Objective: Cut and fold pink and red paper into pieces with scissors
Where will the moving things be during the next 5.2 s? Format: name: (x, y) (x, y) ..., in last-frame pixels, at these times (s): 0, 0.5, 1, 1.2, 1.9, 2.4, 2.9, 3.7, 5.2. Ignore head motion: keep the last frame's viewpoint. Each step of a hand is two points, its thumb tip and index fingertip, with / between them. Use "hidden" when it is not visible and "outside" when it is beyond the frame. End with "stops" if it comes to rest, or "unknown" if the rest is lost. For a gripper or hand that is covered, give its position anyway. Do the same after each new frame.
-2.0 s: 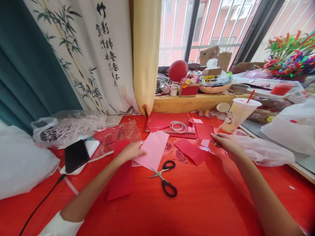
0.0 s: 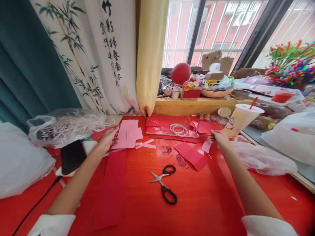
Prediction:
small red paper square: (204, 127) (204, 128) (210, 129) (169, 152) (175, 152) (211, 131) (162, 151) (162, 151) (162, 165)
creased red paper strip: (191, 155) (191, 155) (191, 155) (191, 155) (191, 155) (191, 155) (191, 155) (190, 156) (162, 187)
left hand: (120, 128)/(118, 131) (117, 130)/(116, 131) (135, 128)/(131, 125) (161, 147)/(159, 143) (138, 132)/(139, 136) (123, 158)/(109, 163) (164, 155)/(154, 162) (161, 152)/(158, 154) (153, 161)/(157, 154)
right hand: (211, 130)/(209, 130) (211, 128)/(210, 130) (201, 133)/(201, 136) (181, 153)/(182, 159) (178, 161)/(182, 175) (213, 141)/(212, 151) (184, 156)/(184, 158) (193, 154)/(197, 149) (166, 164)/(164, 161)

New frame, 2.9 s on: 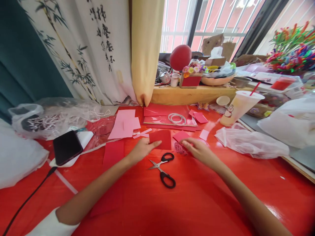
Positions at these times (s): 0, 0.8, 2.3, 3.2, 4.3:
small red paper square: (160, 139) (160, 139) (160, 153) (160, 155) (157, 152)
creased red paper strip: (182, 137) (188, 143) (163, 172) (160, 172) (156, 168)
left hand: (162, 142)/(153, 150) (160, 140)/(156, 142) (151, 149)/(155, 142) (155, 152)/(153, 145) (153, 150)/(147, 157)
right hand: (183, 144)/(182, 146) (191, 141)/(195, 137) (165, 151)/(162, 149) (165, 151)/(165, 152) (163, 153)/(161, 154)

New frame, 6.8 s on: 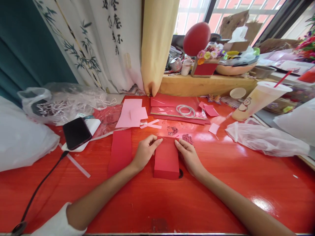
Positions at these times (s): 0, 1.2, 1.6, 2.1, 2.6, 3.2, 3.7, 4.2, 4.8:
black-handled scissors: (181, 173) (181, 173) (181, 173) (181, 173) (181, 173) (181, 173) (181, 173) (176, 155) (167, 155)
small red paper square: (167, 148) (167, 149) (168, 149) (168, 149) (168, 150) (172, 170) (147, 127) (146, 124) (144, 122)
creased red paper strip: (167, 162) (167, 163) (168, 162) (168, 163) (168, 163) (180, 184) (156, 124) (156, 122) (157, 118)
left hand: (162, 140)/(158, 147) (162, 140)/(158, 147) (162, 140)/(158, 148) (162, 140)/(158, 148) (162, 140)/(158, 148) (172, 170)/(155, 166) (148, 128)/(148, 132) (147, 127)/(147, 128) (145, 124)/(145, 120)
right hand: (175, 142)/(173, 147) (176, 142)/(174, 147) (176, 142)/(174, 146) (176, 142)/(173, 145) (176, 142)/(173, 145) (172, 156)/(175, 166) (175, 164)/(173, 146) (180, 160)/(177, 155) (168, 163)/(166, 152)

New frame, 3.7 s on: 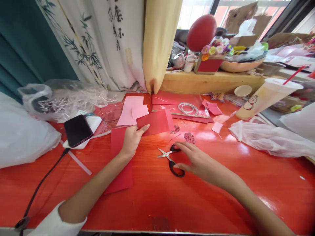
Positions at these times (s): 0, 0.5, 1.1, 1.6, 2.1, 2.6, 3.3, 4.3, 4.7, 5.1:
black-handled scissors: (172, 158) (178, 154) (171, 154) (180, 153) (180, 153) (180, 154) (180, 154) (183, 152) stops
small red paper square: (149, 125) (147, 122) (146, 120) (150, 124) (156, 129) (157, 129) (156, 129) (161, 135) (162, 136) (163, 137)
creased red paper strip: (158, 122) (158, 120) (160, 116) (163, 120) (168, 125) (169, 125) (168, 124) (171, 132) stops
left hand: (150, 126)/(149, 130) (148, 125)/(149, 126) (147, 121)/(147, 118) (151, 125)/(151, 121) (156, 130)/(157, 128) (157, 131)/(158, 129) (156, 131)/(158, 128) (163, 136)/(165, 136) (165, 137)/(168, 137) (166, 138)/(169, 137)
right hand: (177, 163)/(175, 144) (182, 159)/(179, 154) (170, 162)/(168, 151) (184, 173)/(168, 153) (182, 169)/(168, 151) (181, 165)/(170, 154) (175, 161)/(172, 155) (176, 155)/(174, 152) (177, 154)/(180, 158) (177, 153)/(182, 159)

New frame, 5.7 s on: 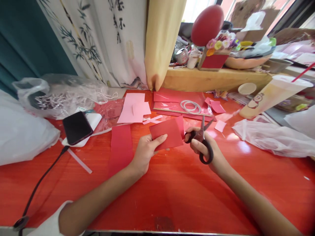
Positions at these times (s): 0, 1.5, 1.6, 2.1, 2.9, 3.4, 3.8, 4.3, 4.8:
black-handled scissors: (202, 137) (224, 122) (219, 124) (192, 161) (177, 165) stops
small red paper square: (165, 134) (164, 135) (166, 136) (171, 142) (178, 137) stops
creased red paper strip: (180, 127) (186, 129) stops
left hand: (168, 135)/(171, 135) (165, 136)/(166, 138) (167, 137)/(168, 138) (173, 141)/(175, 140) (173, 143)/(170, 153) stops
right hand: (192, 139)/(189, 132) (212, 119)/(212, 117) (209, 121)/(208, 119) (188, 161)/(176, 140) (183, 143)/(181, 147) (181, 146)/(182, 154) (183, 145)/(184, 155) stops

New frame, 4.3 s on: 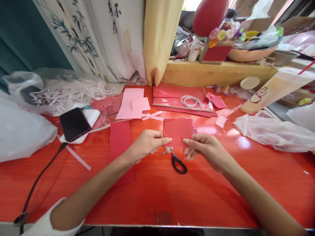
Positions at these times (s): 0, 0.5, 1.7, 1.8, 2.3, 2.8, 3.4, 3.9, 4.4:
black-handled scissors: (177, 161) (177, 161) (177, 161) (177, 161) (177, 161) (177, 161) (179, 157) (180, 156) (178, 151)
small red paper square: (178, 133) (178, 133) (181, 146) (181, 144) (176, 134) (168, 135) (160, 125) (158, 123) (158, 123)
left hand: (173, 138)/(169, 146) (173, 138)/(168, 147) (174, 150)/(169, 157) (171, 144)/(167, 151) (170, 134)/(168, 135) (175, 140)/(175, 148) (167, 130)/(165, 143) (166, 128)/(163, 139) (165, 128)/(164, 139)
right hand: (183, 141)/(185, 149) (184, 141)/(185, 150) (190, 134)/(189, 137) (190, 135)/(189, 138) (187, 137)/(189, 140) (183, 138)/(183, 143) (180, 162)/(176, 145) (186, 153)/(184, 154) (180, 158)/(182, 152)

